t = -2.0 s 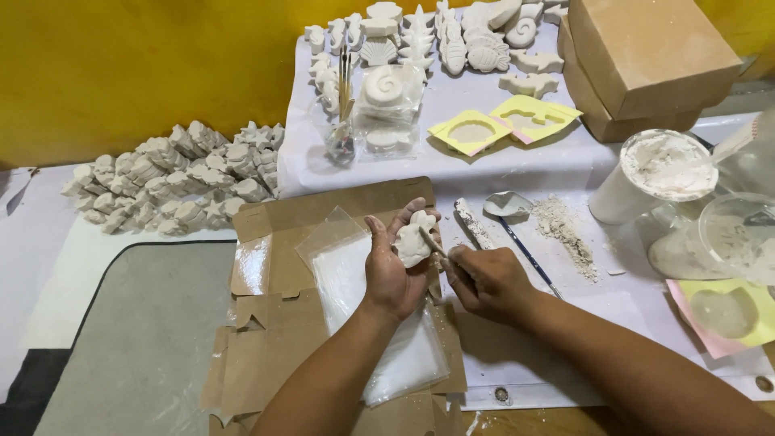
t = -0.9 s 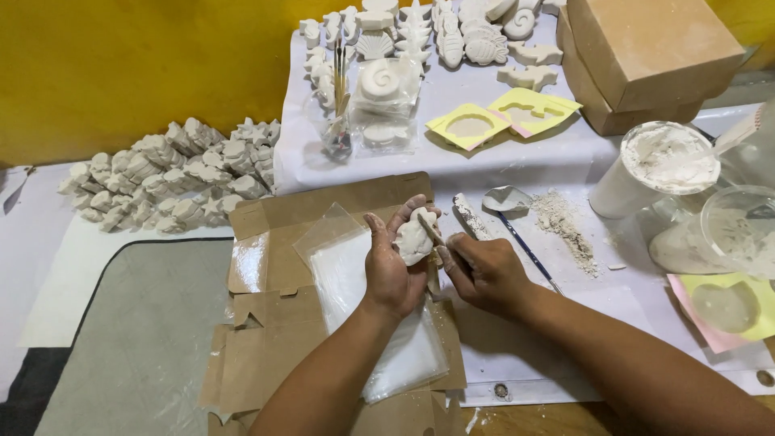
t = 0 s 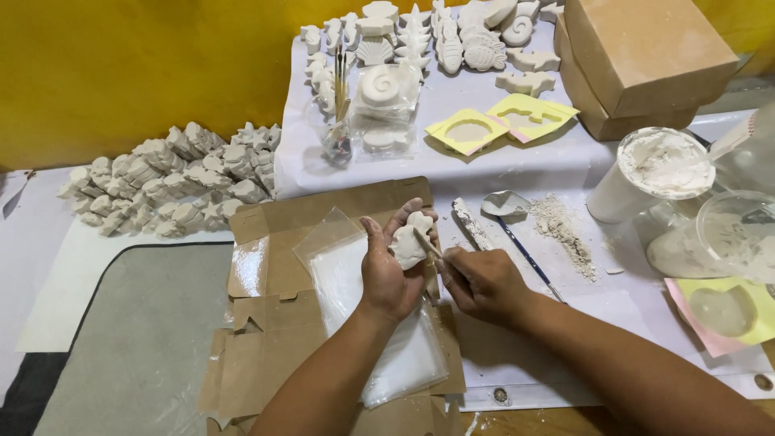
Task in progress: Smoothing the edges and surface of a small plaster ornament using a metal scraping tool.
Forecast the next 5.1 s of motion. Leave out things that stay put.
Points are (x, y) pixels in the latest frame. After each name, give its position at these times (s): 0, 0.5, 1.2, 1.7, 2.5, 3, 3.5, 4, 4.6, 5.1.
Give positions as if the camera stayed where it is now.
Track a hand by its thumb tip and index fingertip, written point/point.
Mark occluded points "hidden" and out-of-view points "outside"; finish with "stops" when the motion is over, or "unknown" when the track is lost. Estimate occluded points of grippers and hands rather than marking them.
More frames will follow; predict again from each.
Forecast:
small white plaster ornament: (412, 241) (412, 239) (413, 240) (405, 234) (393, 224) (412, 232) stops
thin scraping tool: (432, 247) (446, 228) (422, 264) (415, 274) (492, 188) (571, 212) (562, 206) stops
left hand: (359, 221)/(418, 202) (361, 221)/(419, 200) (363, 220)/(419, 202) (354, 222)/(406, 198) (408, 221)/(392, 198) (383, 215)/(412, 199) (399, 222)/(409, 204) (393, 224)/(408, 211) stops
right hand: (440, 268)/(447, 273) (455, 245)/(459, 248) (438, 277)/(437, 287) (439, 284)/(438, 295) (509, 202)/(514, 198) (499, 219)/(502, 204) (468, 237)/(481, 225) (511, 217)/(517, 205) (525, 189)/(527, 202) (493, 199)/(497, 203)

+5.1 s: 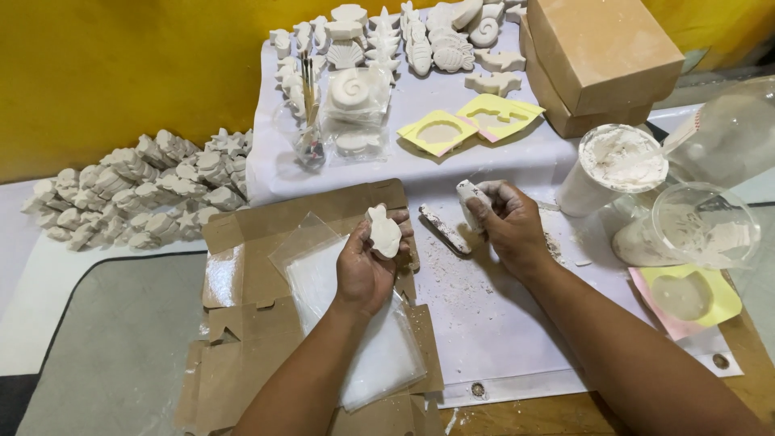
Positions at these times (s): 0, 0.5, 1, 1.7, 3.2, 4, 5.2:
small white plaster ornament: (384, 233) (380, 229) (379, 232) (369, 227) (380, 231) (388, 236) (399, 256)
long plaster-crusted folded gray scraper: (444, 231) (438, 227) (436, 233) (434, 232) (443, 229) (441, 233) (419, 238)
small curled gray sandpaper piece: (475, 202) (495, 210) stops
left hand: (368, 225)/(384, 212) (363, 220)/(393, 211) (373, 218)/(377, 203) (393, 224)/(369, 207) (366, 226)/(384, 203) (370, 226)/(393, 207) (389, 234)/(416, 223)
right hand: (465, 198)/(470, 201) (437, 238)/(448, 224) (442, 238)/(443, 227) (448, 228)/(451, 222) (436, 229)/(441, 192) (443, 224)/(461, 267) (420, 248)/(431, 247)

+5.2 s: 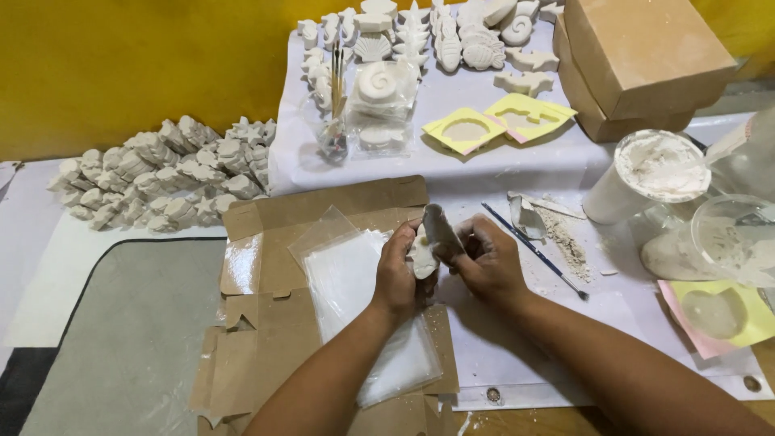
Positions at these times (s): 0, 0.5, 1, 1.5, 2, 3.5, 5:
long plaster-crusted folded gray scraper: (442, 236) (433, 254) (432, 251) (434, 243) (431, 244) (441, 226) (428, 251)
left hand: (412, 230)/(440, 220) (412, 238)/(440, 224) (406, 236)/(431, 222) (405, 238)/(428, 224) (407, 237)/(434, 225) (412, 240)/(436, 230) (415, 240)/(436, 243)
right hand: (442, 246)/(453, 245) (436, 260)/(448, 266) (436, 266)/(445, 266) (430, 259)/(448, 262) (430, 259)/(446, 261) (440, 240)/(455, 246) (429, 257)/(445, 267)

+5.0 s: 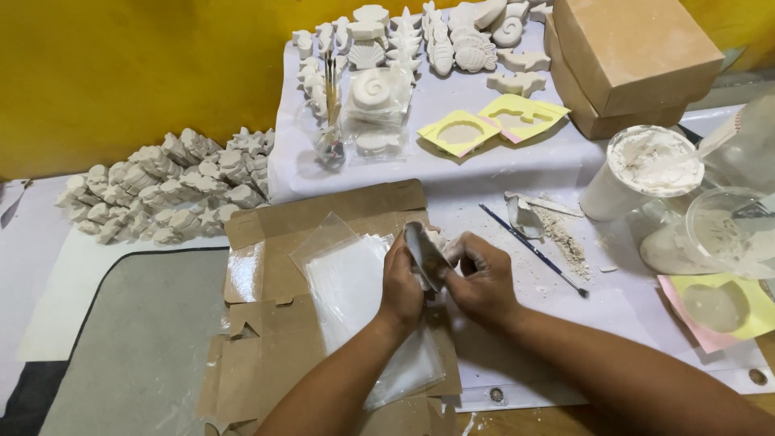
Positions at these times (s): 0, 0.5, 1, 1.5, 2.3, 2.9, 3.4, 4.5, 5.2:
long plaster-crusted folded gray scraper: (425, 254) (424, 262) (424, 261) (425, 257) (437, 235) (433, 243) (431, 249) (432, 255) (449, 231)
left hand: (411, 243)/(433, 246) (413, 242)/(436, 243) (416, 240)/(438, 244) (419, 244)/(444, 236) (422, 250)/(445, 241) (417, 247)/(439, 241) (417, 242)/(443, 239) (415, 246)/(441, 227) (414, 246)/(436, 227)
right hand: (426, 260)/(442, 269) (425, 267)/(445, 276) (423, 266)/(444, 275) (424, 262)/(440, 274) (433, 243)/(452, 257) (432, 255)/(451, 265) (435, 250)/(454, 260) (438, 259)/(455, 272) (449, 236)/(472, 263)

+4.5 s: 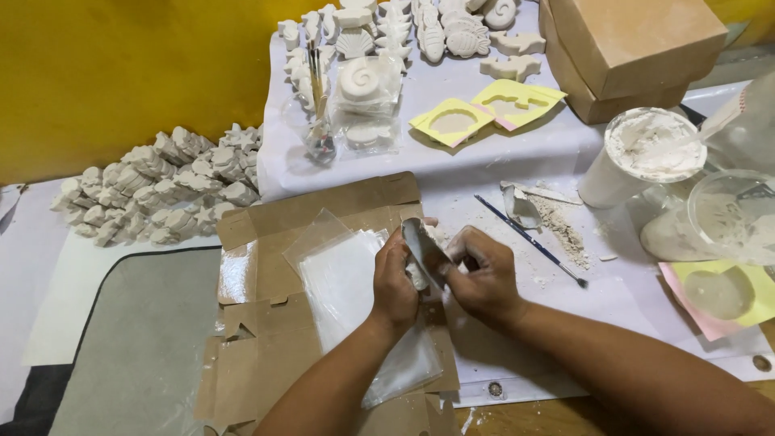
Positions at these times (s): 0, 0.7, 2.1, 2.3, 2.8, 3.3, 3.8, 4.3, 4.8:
small white plaster ornament: (418, 268) (420, 257) (411, 261) (415, 260) (421, 247) (412, 259) (418, 258) stops
long plaster-crusted folded gray scraper: (425, 251) (442, 226) (425, 245) (429, 235) (415, 266) (426, 256) (439, 233) stops
right hand: (431, 255)/(449, 268) (442, 232)/(467, 259) (423, 251)/(459, 275) (430, 238)/(467, 258) (417, 268)/(456, 289) (421, 257)/(458, 286) (433, 240)/(465, 267) (438, 233)/(471, 263) (440, 230)/(468, 265)

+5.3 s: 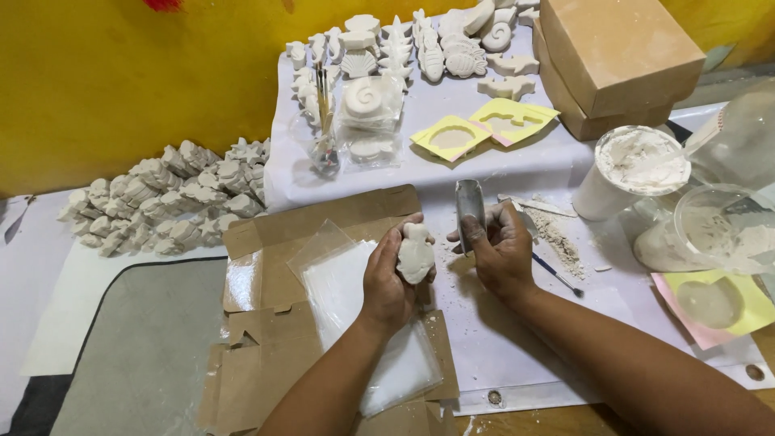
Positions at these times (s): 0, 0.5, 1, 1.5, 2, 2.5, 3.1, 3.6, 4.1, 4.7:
small white plaster ornament: (414, 253) (388, 239) (407, 247) (413, 252) (415, 255) (423, 271) (426, 271) (425, 273) (419, 271) (413, 253)
long plaster-crusted folded gray scraper: (470, 214) (451, 230) (459, 238) (476, 215) (443, 236) (436, 244) (445, 238) (447, 232) (451, 232) (459, 218)
left hand: (395, 233)/(420, 216) (365, 227)/(395, 212) (393, 235)/(418, 223) (398, 239)/(429, 232) (396, 240)/(427, 239) (406, 236)/(430, 251) (416, 246)/(440, 261) (415, 247)/(436, 261) (410, 244)/(432, 248) (394, 245)/(429, 227)
right hand: (466, 217)/(473, 230) (452, 235)/(453, 230) (453, 243)/(468, 216) (472, 216)/(463, 207) (440, 242)/(440, 244) (443, 258)/(451, 261) (441, 244)/(461, 268) (444, 237)/(460, 264) (452, 238)/(456, 252) (463, 227)/(462, 230)

